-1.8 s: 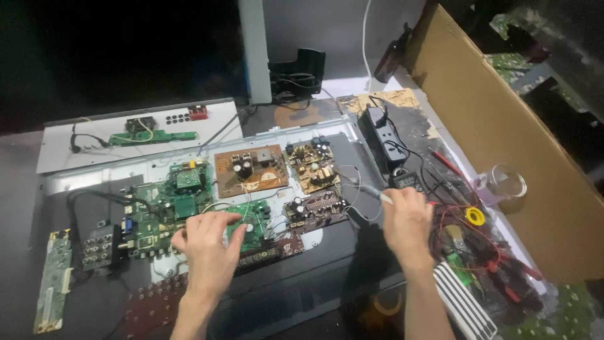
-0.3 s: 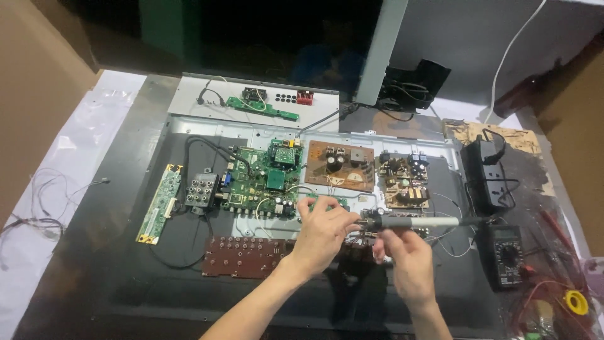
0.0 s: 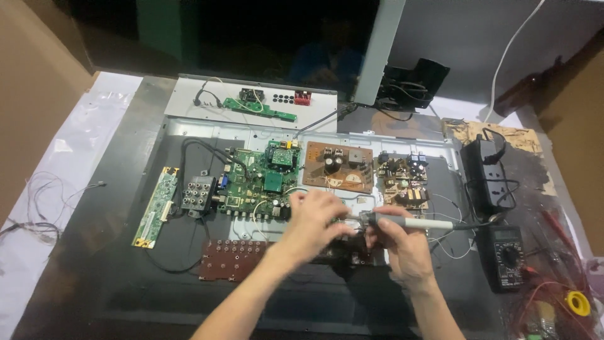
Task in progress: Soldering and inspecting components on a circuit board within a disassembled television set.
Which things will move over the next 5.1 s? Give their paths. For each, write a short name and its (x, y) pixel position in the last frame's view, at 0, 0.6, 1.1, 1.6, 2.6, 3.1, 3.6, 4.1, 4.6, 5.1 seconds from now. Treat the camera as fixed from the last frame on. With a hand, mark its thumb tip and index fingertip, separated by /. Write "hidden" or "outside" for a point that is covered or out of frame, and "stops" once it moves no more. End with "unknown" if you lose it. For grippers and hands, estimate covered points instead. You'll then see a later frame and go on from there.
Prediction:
white-handled soldering iron: (396, 221) (373, 192) (365, 210) stops
left hand: (357, 232)/(353, 213) (315, 178)/(312, 174) stops
right hand: (379, 223)/(377, 212) (343, 191)/(346, 179) (338, 202)/(343, 192) (341, 199)/(346, 189) (341, 198)/(345, 190) (339, 201)/(343, 193) (343, 201)/(347, 190) stops

